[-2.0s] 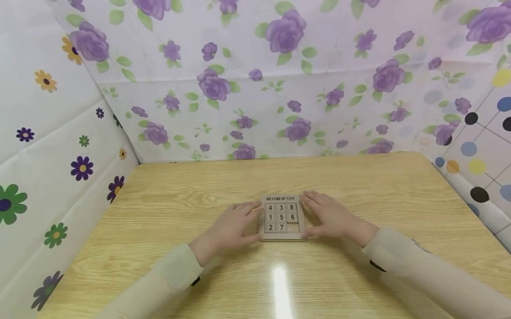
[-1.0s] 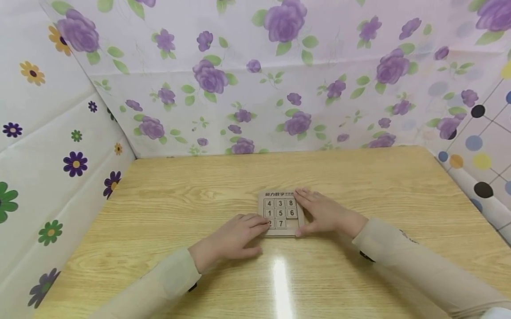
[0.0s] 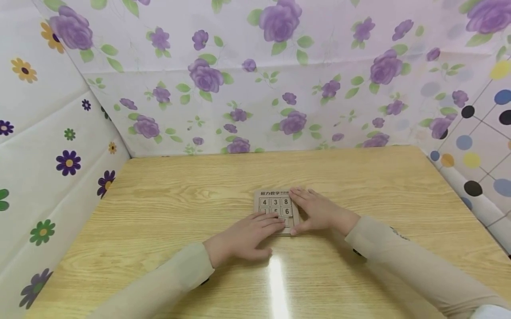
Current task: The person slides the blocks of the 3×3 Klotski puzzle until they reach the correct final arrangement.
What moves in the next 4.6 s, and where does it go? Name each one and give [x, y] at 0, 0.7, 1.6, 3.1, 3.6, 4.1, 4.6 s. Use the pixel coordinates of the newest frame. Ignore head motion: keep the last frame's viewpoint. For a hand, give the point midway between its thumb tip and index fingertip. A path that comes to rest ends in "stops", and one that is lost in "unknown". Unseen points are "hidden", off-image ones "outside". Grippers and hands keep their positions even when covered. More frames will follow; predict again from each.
wooden number 1 tile: [265, 211] [265, 211] [265, 211] [265, 222] stops
left hand: [276, 235] [274, 226] [272, 231] [263, 236] [267, 217] [267, 217] [266, 227]

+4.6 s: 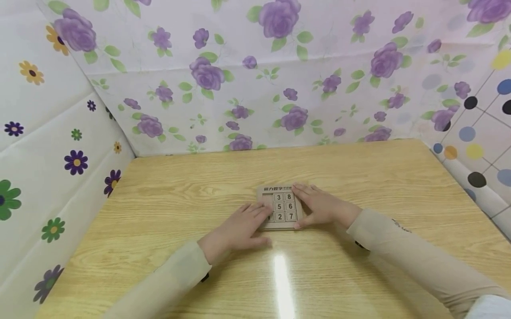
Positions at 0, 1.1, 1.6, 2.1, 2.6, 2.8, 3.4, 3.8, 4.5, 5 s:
wooden number 3 tile: [279, 198] [278, 197] [270, 197] stops
wooden number 8 tile: [289, 197] [289, 197] [289, 197] [289, 197] [289, 197] [288, 197] [281, 197] stops
left hand: [269, 222] [282, 211] [275, 211] [269, 211] [282, 209] [287, 210] [284, 211] [278, 211] [284, 219] [285, 216]

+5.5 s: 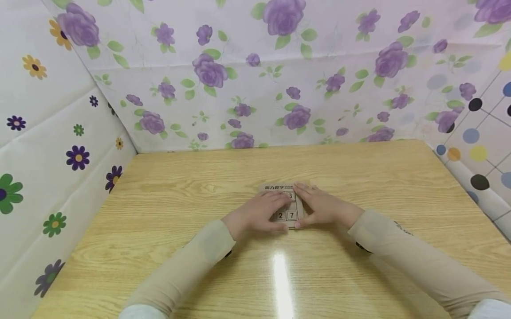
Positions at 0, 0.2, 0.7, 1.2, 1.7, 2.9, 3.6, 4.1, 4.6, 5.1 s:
wooden number 2 tile: [280, 215] [280, 215] hidden hidden hidden [280, 216] [291, 216] stops
left hand: [286, 212] [286, 214] [287, 225] [286, 225] [286, 221] [277, 225] [288, 227] [281, 225] [267, 225] [271, 228]

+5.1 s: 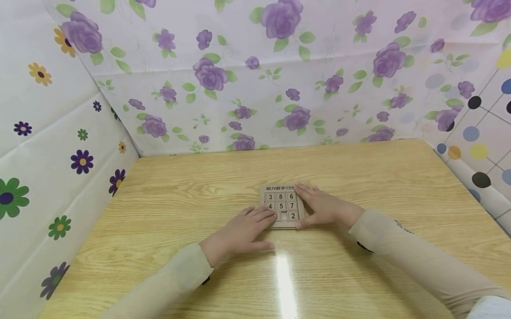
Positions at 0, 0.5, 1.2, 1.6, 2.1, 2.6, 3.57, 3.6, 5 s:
wooden number 4 tile: [271, 206] [271, 208] [271, 210] [271, 217] stops
left hand: [273, 228] [278, 226] [272, 221] [271, 227] [273, 215] unknown

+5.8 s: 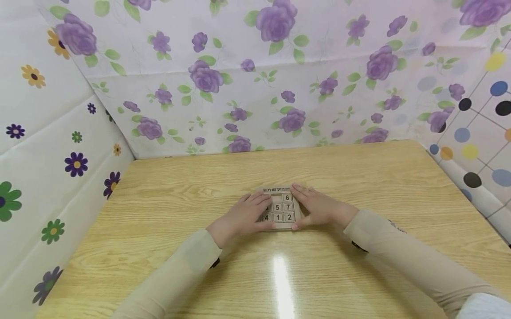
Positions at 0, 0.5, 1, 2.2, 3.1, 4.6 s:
wooden number 6 tile: [287, 198] [287, 198] [287, 197] [277, 200] hidden [277, 198]
left hand: [272, 210] [280, 207] [285, 207] [276, 210] [287, 214] [286, 224]

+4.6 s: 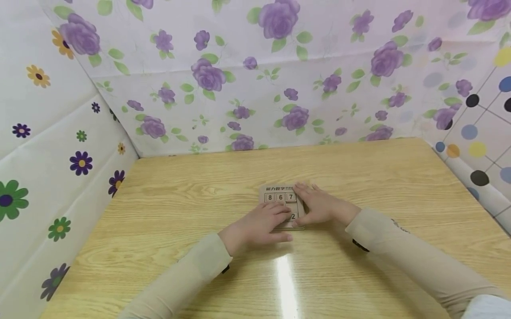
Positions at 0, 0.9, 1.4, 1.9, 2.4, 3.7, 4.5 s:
wooden number 1 tile: [282, 216] [282, 216] [282, 216] [289, 216] stops
left hand: [289, 223] [287, 213] [277, 221] [282, 222] [283, 220] [278, 227] unknown

